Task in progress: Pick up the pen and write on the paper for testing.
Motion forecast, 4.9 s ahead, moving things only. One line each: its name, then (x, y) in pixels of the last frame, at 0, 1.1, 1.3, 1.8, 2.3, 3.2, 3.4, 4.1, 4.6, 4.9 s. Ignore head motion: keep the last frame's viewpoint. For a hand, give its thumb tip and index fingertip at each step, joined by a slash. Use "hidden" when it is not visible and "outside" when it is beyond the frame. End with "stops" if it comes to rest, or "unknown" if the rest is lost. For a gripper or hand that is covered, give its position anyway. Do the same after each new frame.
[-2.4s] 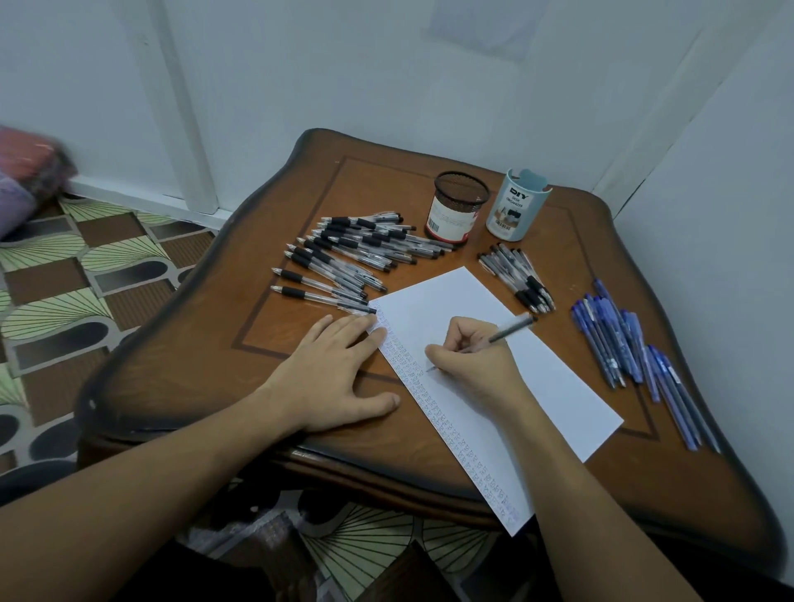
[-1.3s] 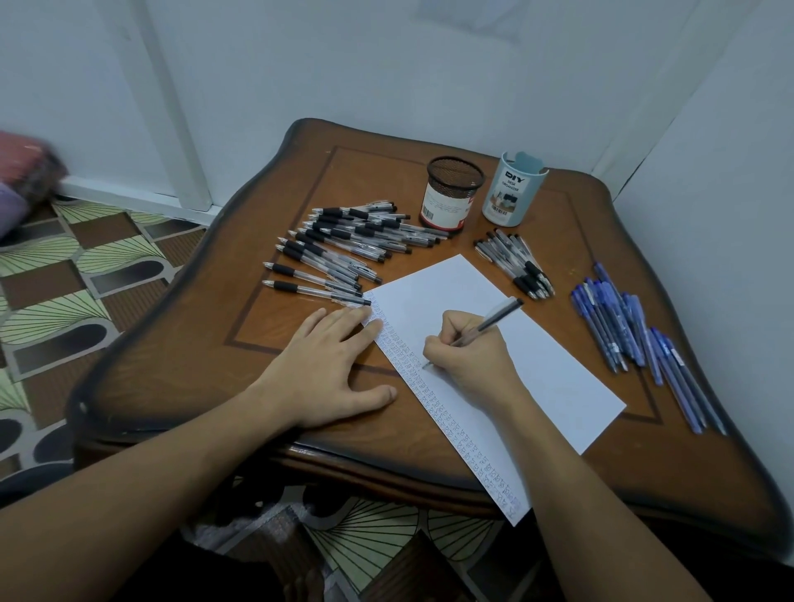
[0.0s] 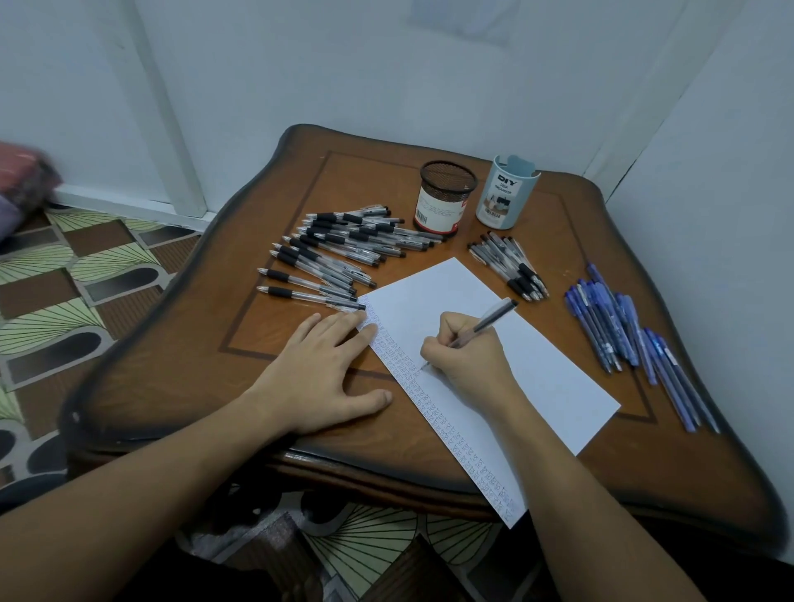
clear pen with black grip: (471, 333) (520, 234) (519, 253) hidden hidden hidden hidden hidden hidden hidden
clear pen with black grip: hidden hidden hidden (335, 263) (392, 251) (479, 299) (486, 296) (473, 338) (466, 336) (463, 338)
right hand: (426, 343)/(454, 354) (519, 242)/(512, 241) (515, 251)/(511, 246) (373, 276)/(370, 268) (432, 224)/(428, 227) (478, 258)/(456, 262) (494, 262)/(485, 284) (405, 345)/(419, 349) (415, 353)/(443, 363) (414, 354)/(445, 363)

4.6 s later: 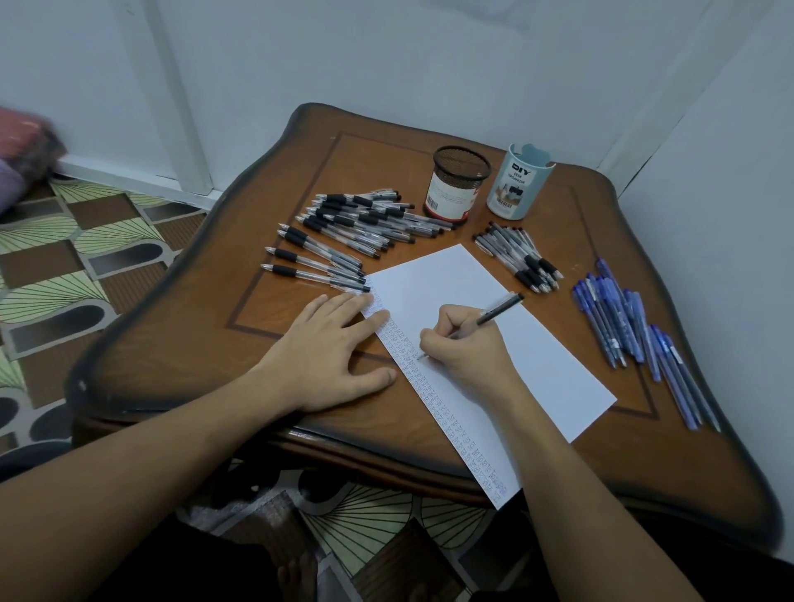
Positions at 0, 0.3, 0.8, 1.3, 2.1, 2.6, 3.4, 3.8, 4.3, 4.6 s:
clear pen with black grip: (474, 324) (471, 326) (472, 326) (473, 326) (479, 323) (477, 312) (530, 227) (542, 236) (558, 247) (558, 247)
clear pen with black grip: hidden hidden hidden hidden hidden hidden hidden hidden (389, 234) (449, 216)
right hand: (422, 339)/(450, 350) (421, 340)/(451, 351) (423, 338)/(457, 347) (424, 338)/(457, 347) (428, 334)/(459, 345) (481, 278)/(454, 286) (530, 230)/(527, 226) (484, 224)/(471, 222) (405, 238)/(407, 239) (482, 179)/(477, 183)

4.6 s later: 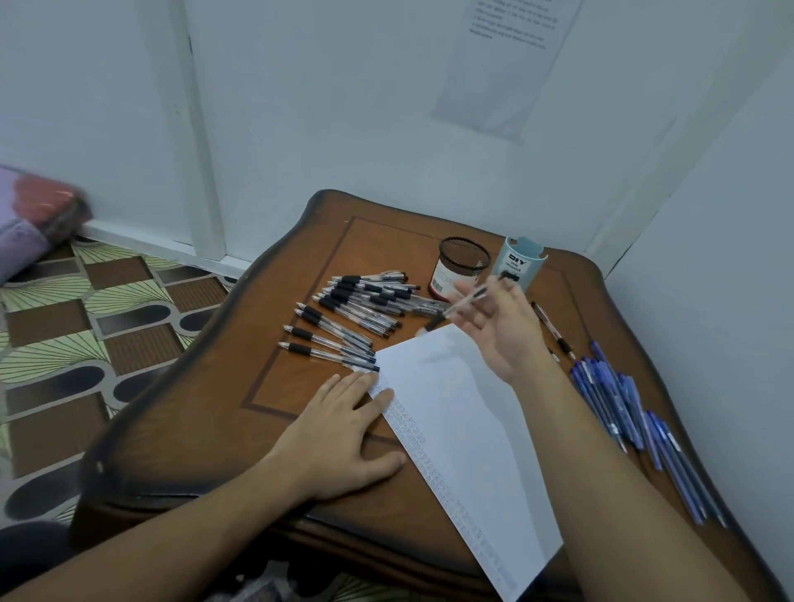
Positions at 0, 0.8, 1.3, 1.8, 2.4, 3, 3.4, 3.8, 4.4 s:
clear pen with black grip: (457, 307) (490, 382) (486, 415) (479, 414) (480, 414) (482, 415) (485, 412) (514, 391) (478, 382)
right hand: (486, 276)/(482, 280) (519, 344)/(455, 368) (430, 416)/(455, 433) (432, 425)/(462, 437) (434, 424)/(465, 435) (437, 425)/(468, 433) (437, 420)/(468, 433) (498, 364)/(478, 395) (470, 350)/(464, 351)

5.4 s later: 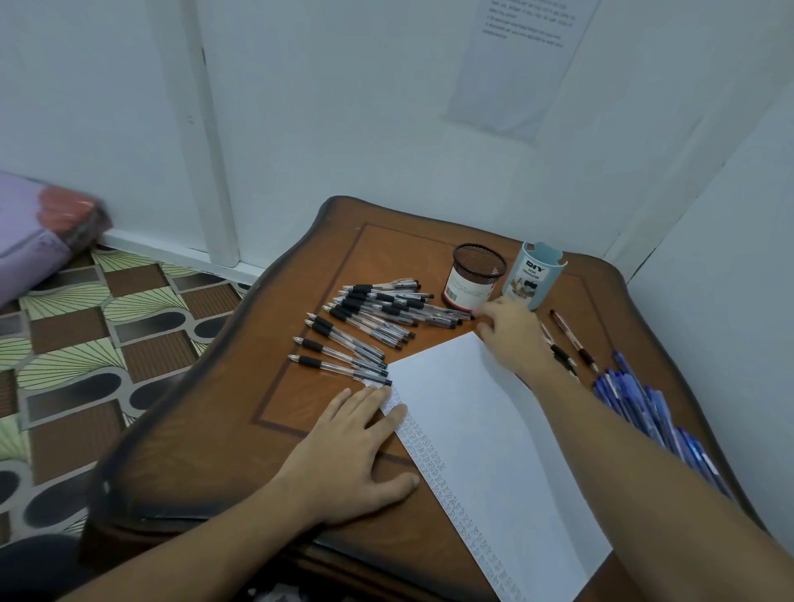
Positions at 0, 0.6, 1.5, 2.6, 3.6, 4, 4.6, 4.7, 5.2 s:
clear pen with black grip: hidden (431, 323) (513, 412) (494, 433) (494, 431) (498, 430) (518, 420) (513, 414) (494, 395)
left hand: (420, 475)/(415, 391) (421, 471)/(412, 392) (421, 479)/(412, 393) (422, 480)/(409, 393) (422, 479)/(409, 393) (423, 481)/(410, 392) (424, 482)/(409, 393) (429, 490)/(410, 394) (424, 480)/(412, 389)
right hand: (485, 318)/(472, 309) (453, 326)/(451, 328) (518, 353)/(480, 364) (445, 438)/(477, 456) (448, 437)/(483, 450) (451, 434)/(486, 450) (473, 399)/(480, 430) (502, 377)/(476, 406) (482, 367)/(463, 378)

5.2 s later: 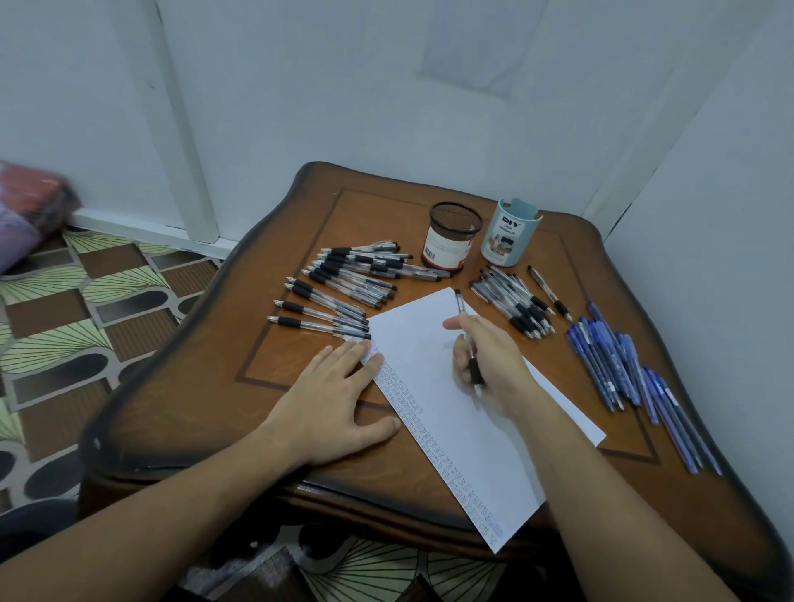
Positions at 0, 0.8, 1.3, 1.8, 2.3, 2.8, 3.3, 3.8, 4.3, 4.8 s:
clear pen with black grip: hidden hidden (402, 276) (489, 299) (485, 355) (483, 375) (468, 377) (465, 376) (469, 376) (473, 376)
right hand: (457, 316)/(440, 328) (470, 276)/(454, 268) (430, 283)/(423, 283) (509, 265)/(498, 257) (472, 309)/(454, 300) (428, 358)/(437, 379) (421, 389)/(451, 397) (422, 387)/(451, 398) (425, 386)/(456, 398) (428, 383)/(461, 395)

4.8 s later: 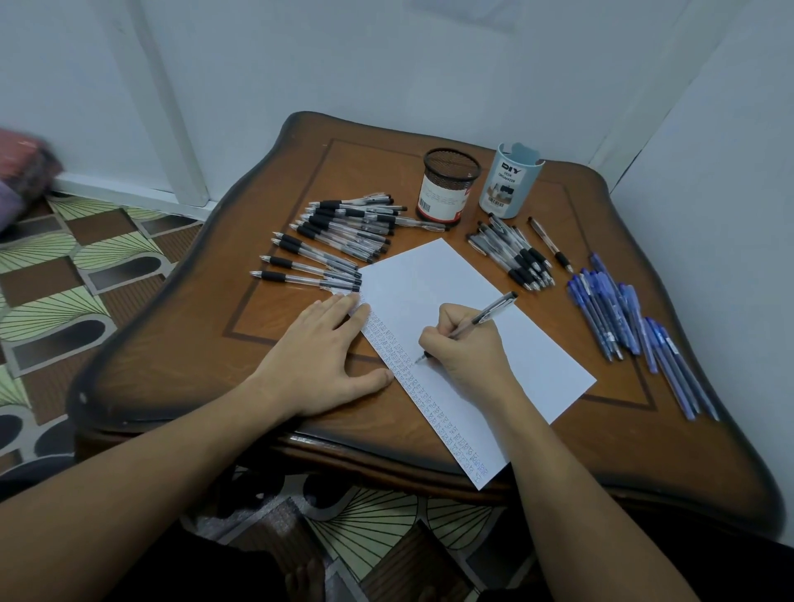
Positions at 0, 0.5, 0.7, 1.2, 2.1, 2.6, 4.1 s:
clear pen with black grip: (468, 326) (479, 321) (501, 314) (454, 305) (515, 238) hidden hidden
clear pen with black grip: (412, 222) (412, 222) (412, 222) (412, 222) (412, 222) (407, 220) (493, 304)
right hand: (422, 335)/(455, 345) (434, 326)/(458, 337) (461, 292)/(457, 320) (447, 272)/(416, 279) (502, 231)/(502, 218) (439, 236)/(425, 211) (504, 252)/(439, 282)

